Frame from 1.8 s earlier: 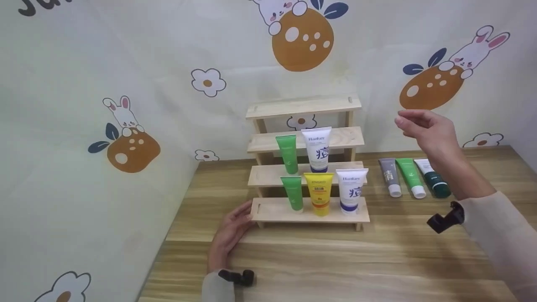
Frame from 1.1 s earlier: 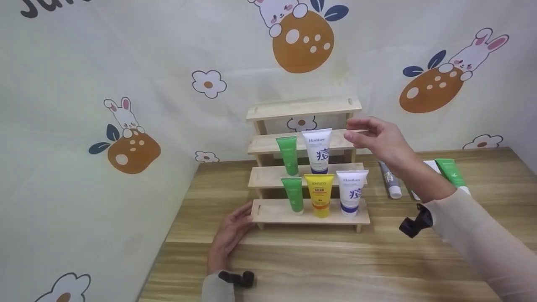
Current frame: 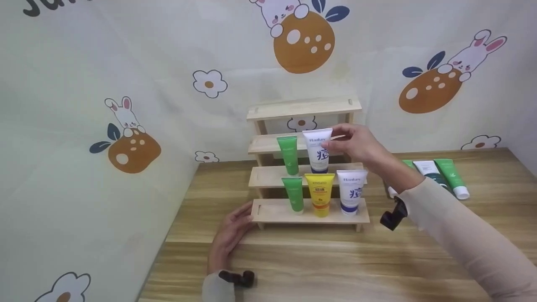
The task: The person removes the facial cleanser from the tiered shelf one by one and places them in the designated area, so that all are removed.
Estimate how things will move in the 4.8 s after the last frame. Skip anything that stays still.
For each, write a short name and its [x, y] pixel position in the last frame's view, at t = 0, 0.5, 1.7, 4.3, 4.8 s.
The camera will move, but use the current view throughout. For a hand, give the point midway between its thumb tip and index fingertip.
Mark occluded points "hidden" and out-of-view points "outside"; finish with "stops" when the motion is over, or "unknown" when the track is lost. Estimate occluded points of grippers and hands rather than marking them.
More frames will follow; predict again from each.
white and blue cleanser tube: [318, 151] [318, 149] [395, 137] hidden [477, 173]
right hand: [320, 142] [320, 143] [395, 121] unknown

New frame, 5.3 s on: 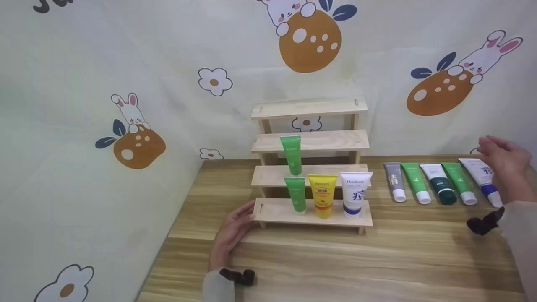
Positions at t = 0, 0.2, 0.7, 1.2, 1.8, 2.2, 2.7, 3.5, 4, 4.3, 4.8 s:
slim green cleanser tube: [293, 155] [293, 155] [293, 155] [293, 155] [293, 155] [293, 155] [294, 155] [296, 155] [323, 131] [351, 122] [387, 134]

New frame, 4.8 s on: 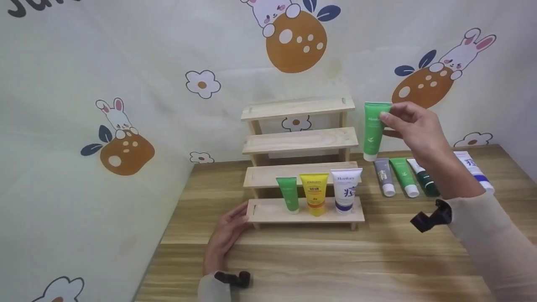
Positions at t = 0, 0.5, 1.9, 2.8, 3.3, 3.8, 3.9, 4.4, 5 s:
slim green cleanser tube: [374, 131] [394, 163] [399, 216] [399, 219] [399, 224] stops
right hand: [378, 114] [398, 146] [392, 198] [394, 201] [398, 191] [384, 182] [382, 180] [365, 179] [349, 186]

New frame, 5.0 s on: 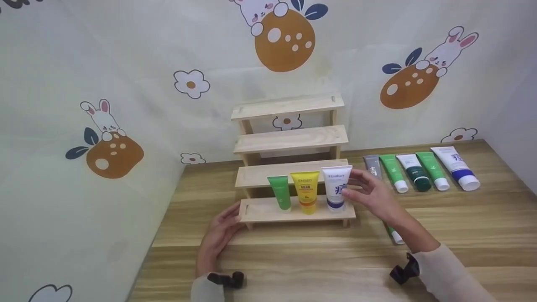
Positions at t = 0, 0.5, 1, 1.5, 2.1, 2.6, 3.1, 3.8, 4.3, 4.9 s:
white and blue cleanser tube: [336, 188] [336, 187] [346, 182] [386, 174] [415, 185] [416, 210] [411, 219] [407, 219] stops
right hand: [340, 183] [337, 187] [347, 181] [388, 172] [417, 185] [421, 203] [418, 214] [416, 214] [418, 205] [391, 184]

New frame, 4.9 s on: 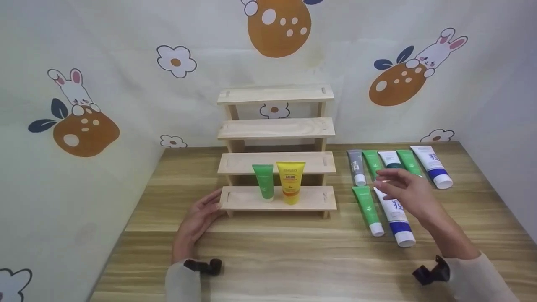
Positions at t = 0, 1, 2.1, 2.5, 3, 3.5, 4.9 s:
yellow cleanser tube: [291, 183] [291, 183] [290, 183] [293, 185] [318, 187] [354, 178] [421, 202]
right hand: [373, 179] [325, 177] [290, 181] [291, 185] [316, 185] [351, 175] [423, 196]

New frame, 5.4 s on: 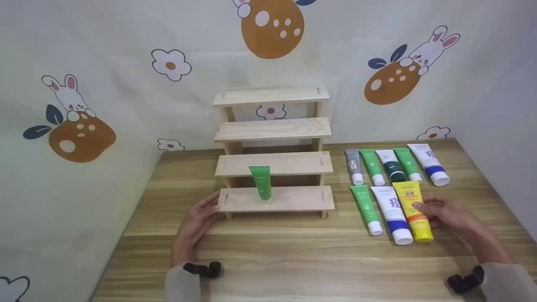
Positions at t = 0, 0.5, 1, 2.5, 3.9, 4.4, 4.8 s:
slim green cleanser tube: [263, 183] [263, 183] [263, 183] [263, 183] [263, 182] [270, 188] [288, 186]
right hand: [415, 205] [415, 204] [412, 192] [289, 179] [260, 186] [268, 189] [285, 187]

